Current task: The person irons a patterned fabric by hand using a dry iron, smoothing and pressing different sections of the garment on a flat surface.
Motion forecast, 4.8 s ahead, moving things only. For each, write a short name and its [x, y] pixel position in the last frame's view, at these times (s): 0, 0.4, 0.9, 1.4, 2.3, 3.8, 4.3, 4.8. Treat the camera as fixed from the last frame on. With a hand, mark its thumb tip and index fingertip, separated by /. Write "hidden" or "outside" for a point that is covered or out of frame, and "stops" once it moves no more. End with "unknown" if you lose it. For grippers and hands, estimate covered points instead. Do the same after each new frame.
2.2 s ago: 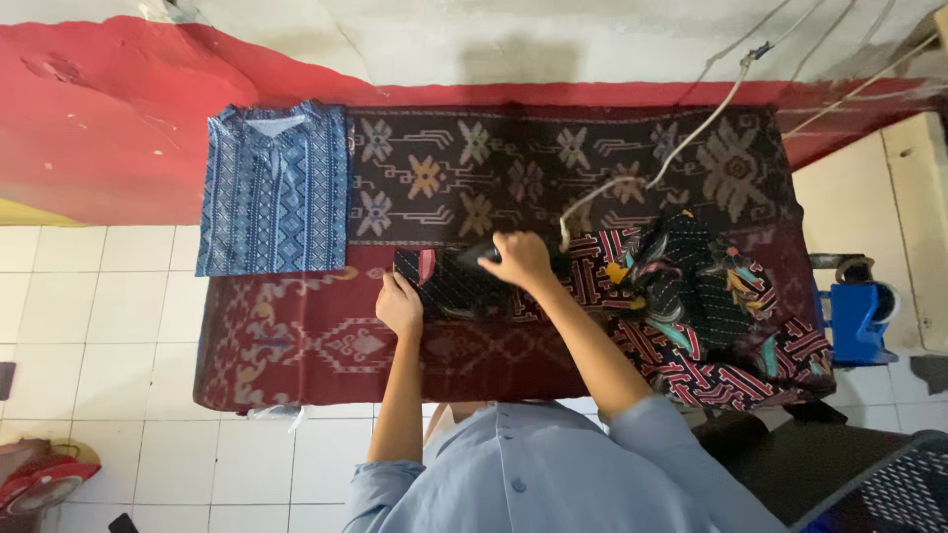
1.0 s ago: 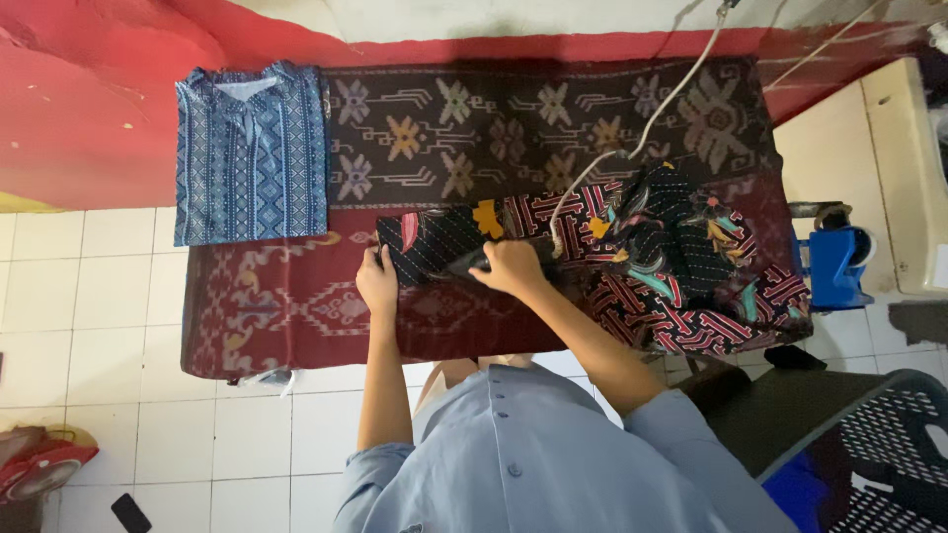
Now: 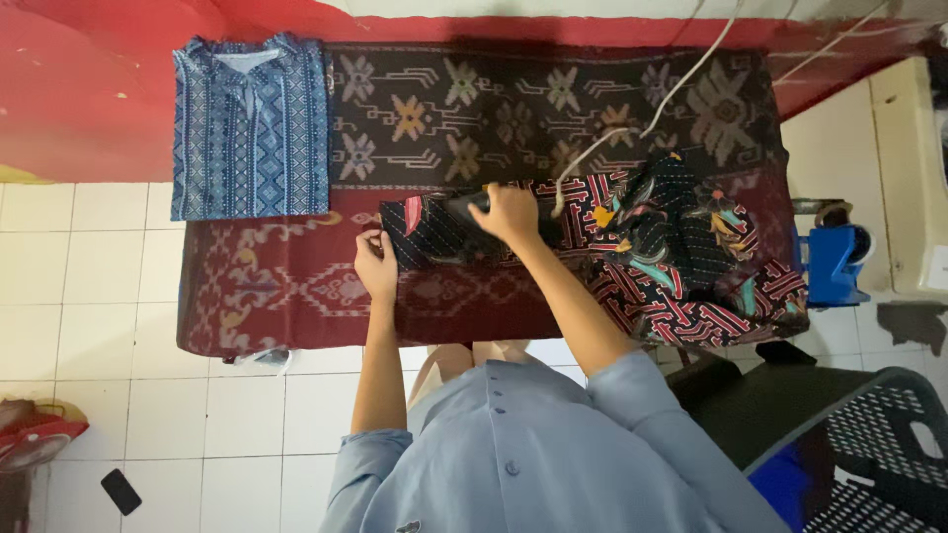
black dry iron: [501, 216] [483, 242] [458, 211] [448, 233] [432, 210] [525, 200] [542, 244] [576, 162]
left hand: [383, 227]/[377, 230] [381, 240]/[372, 237] [369, 249]/[364, 247] [343, 268]/[338, 268] [332, 274]/[333, 267] [338, 270]/[342, 264] [390, 212]/[378, 206] [390, 200]/[385, 198]
right hand: [464, 207]/[491, 199] [451, 237]/[477, 228] [424, 209]/[450, 202] [407, 231]/[428, 219] [396, 207]/[424, 198] [486, 197]/[515, 188] [510, 257]/[528, 242] [543, 162]/[567, 149]

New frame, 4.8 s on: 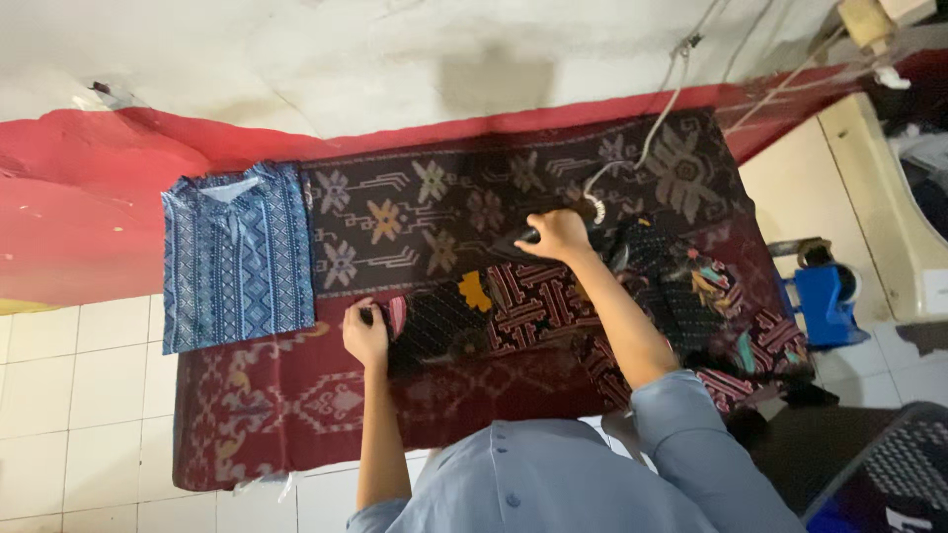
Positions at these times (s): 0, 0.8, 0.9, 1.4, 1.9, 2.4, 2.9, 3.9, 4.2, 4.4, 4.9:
black dry iron: [548, 240] [545, 215] stops
black and pink batik garment: [630, 303] [629, 308] [633, 307] [620, 314] [646, 321] [646, 322] [683, 218] [630, 272] stops
left hand: [373, 302]/[368, 300] [376, 309]/[372, 303] [380, 311]/[375, 303] [377, 348]/[381, 338] [389, 329]/[393, 314] [398, 301]/[398, 288] [402, 262]/[406, 246] [379, 302]/[392, 296] [413, 289]/[403, 276] [402, 292]/[401, 278] [394, 301]/[394, 289]
right hand: [516, 244]/[537, 229] [546, 258]/[550, 246] [572, 261]/[580, 244] [609, 269]/[614, 252] [658, 325]/[664, 276] [690, 291]/[692, 258] [788, 246]/[857, 259] [656, 332]/[664, 316] [522, 357]/[531, 327] [519, 356]/[513, 344] [568, 286]/[566, 265]

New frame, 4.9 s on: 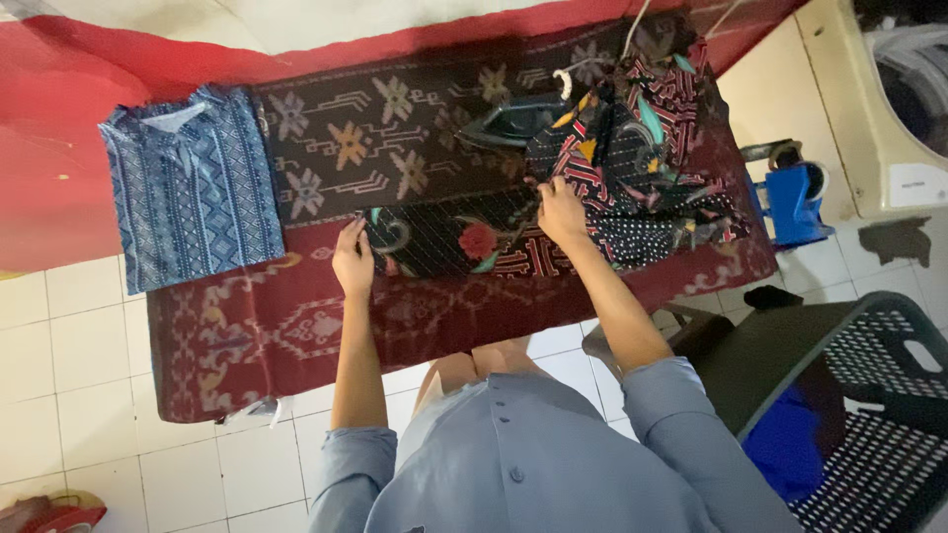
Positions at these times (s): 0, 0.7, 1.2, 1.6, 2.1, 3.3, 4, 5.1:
black dry iron: [514, 124] [514, 124] [512, 130] [469, 67] [462, 212] [492, 234] [482, 240] [475, 214]
black and pink batik garment: [600, 181] [600, 193] [598, 185] [599, 191] [593, 195] stops
left hand: [363, 227]/[362, 214] [345, 235]/[327, 218] [395, 239]/[374, 216] [404, 253]/[365, 216] [380, 245]/[361, 217] [360, 249]/[346, 229] [347, 256]/[339, 238] [345, 259]/[332, 243]
right hand: [542, 201]/[539, 180] [527, 149]/[516, 116] [488, 129]/[504, 103] [469, 43]/[483, 56] [442, 210]/[453, 202] [465, 240]/[485, 227] [452, 246]/[472, 233] [445, 203]/[471, 197]

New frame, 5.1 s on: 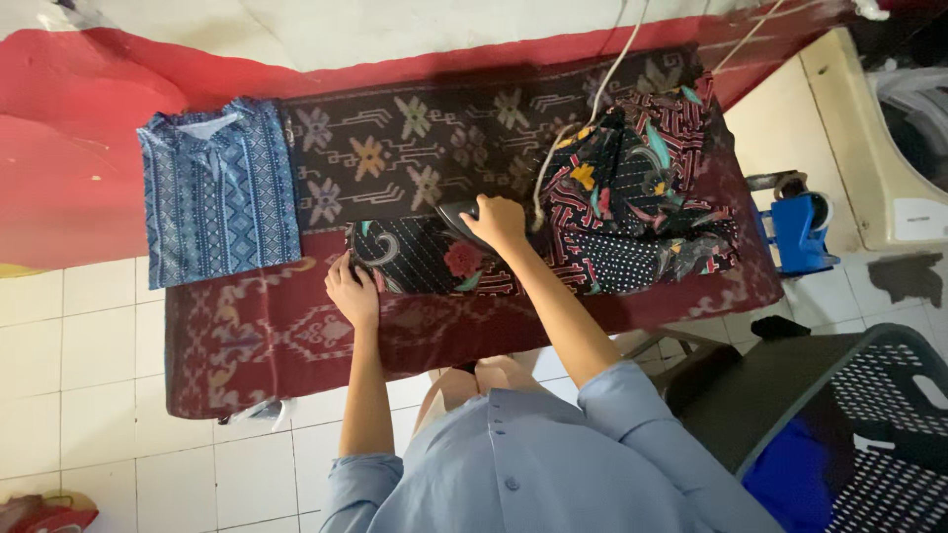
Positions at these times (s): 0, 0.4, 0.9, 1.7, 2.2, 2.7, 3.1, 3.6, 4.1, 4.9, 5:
black dry iron: [486, 227] [506, 284] [505, 241] [472, 261] [458, 242] [444, 221] [437, 227] [425, 231] [394, 238] [485, 232] [509, 235]
left hand: [358, 263]/[346, 247] [359, 242]/[337, 234] [362, 215]/[352, 222] [353, 212]/[353, 217] [348, 214]/[353, 219] [342, 214]/[344, 222] [346, 255]/[342, 257] [345, 284]/[342, 295] stops
right hand: [457, 214]/[483, 210] [479, 284]/[499, 273] [478, 236]/[504, 234] [443, 253]/[463, 237] [430, 242]/[455, 232] [421, 226]/[448, 219] [407, 228]/[432, 219] [392, 232]/[417, 220] [363, 239]/[381, 224] [456, 212]/[483, 212] [484, 214]/[510, 217]

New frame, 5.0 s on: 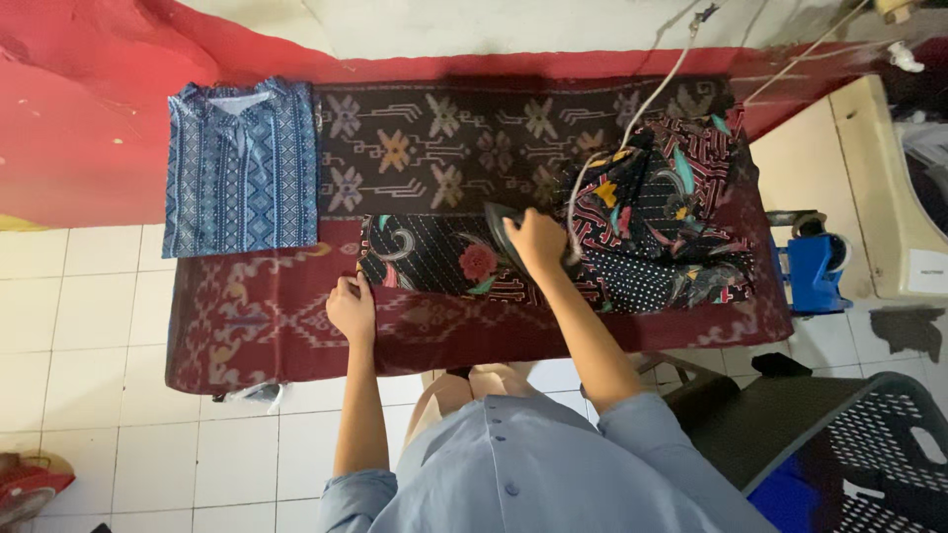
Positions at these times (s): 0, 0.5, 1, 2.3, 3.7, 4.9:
black dry iron: [526, 241] [500, 256] [396, 247] [454, 257] [456, 248] [503, 301]
left hand: [360, 269]/[357, 284] [356, 270]/[354, 280] [345, 271]/[346, 278] [346, 276]/[344, 282] [344, 305]/[333, 302] [372, 322]/[349, 304]
right hand: [503, 218]/[529, 224] [476, 243]/[502, 249] [361, 239]/[385, 227] [424, 247]/[448, 243] [421, 248]/[454, 242] [475, 296]/[498, 284]

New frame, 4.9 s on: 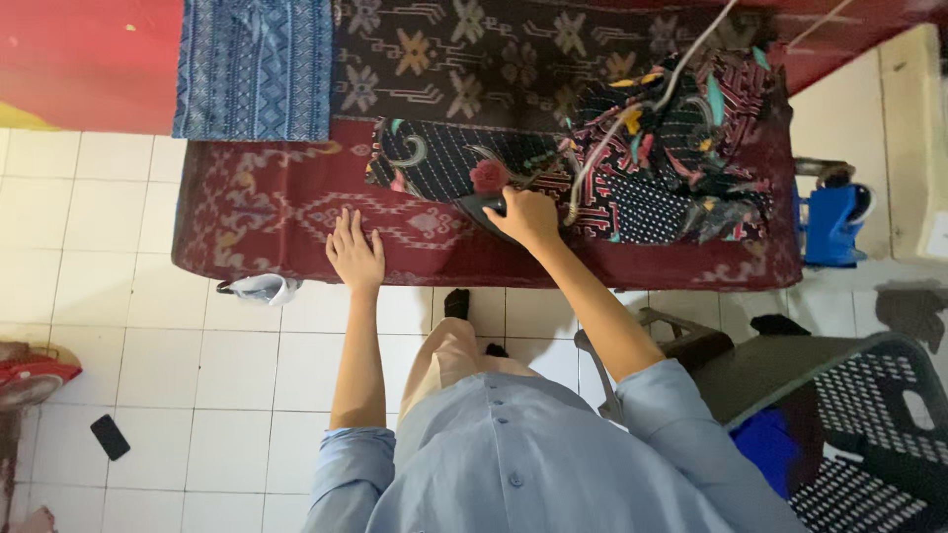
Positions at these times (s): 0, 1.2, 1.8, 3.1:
black dry iron: [511, 216] [557, 194] [562, 168] [549, 1]
left hand: [376, 226]/[354, 204] [382, 168]/[364, 158] [398, 119]/[377, 114] [410, 119]/[393, 118]
right hand: [484, 208]/[508, 199] [538, 163]/[565, 175] [548, 131]/[575, 147] [542, 2]/outside

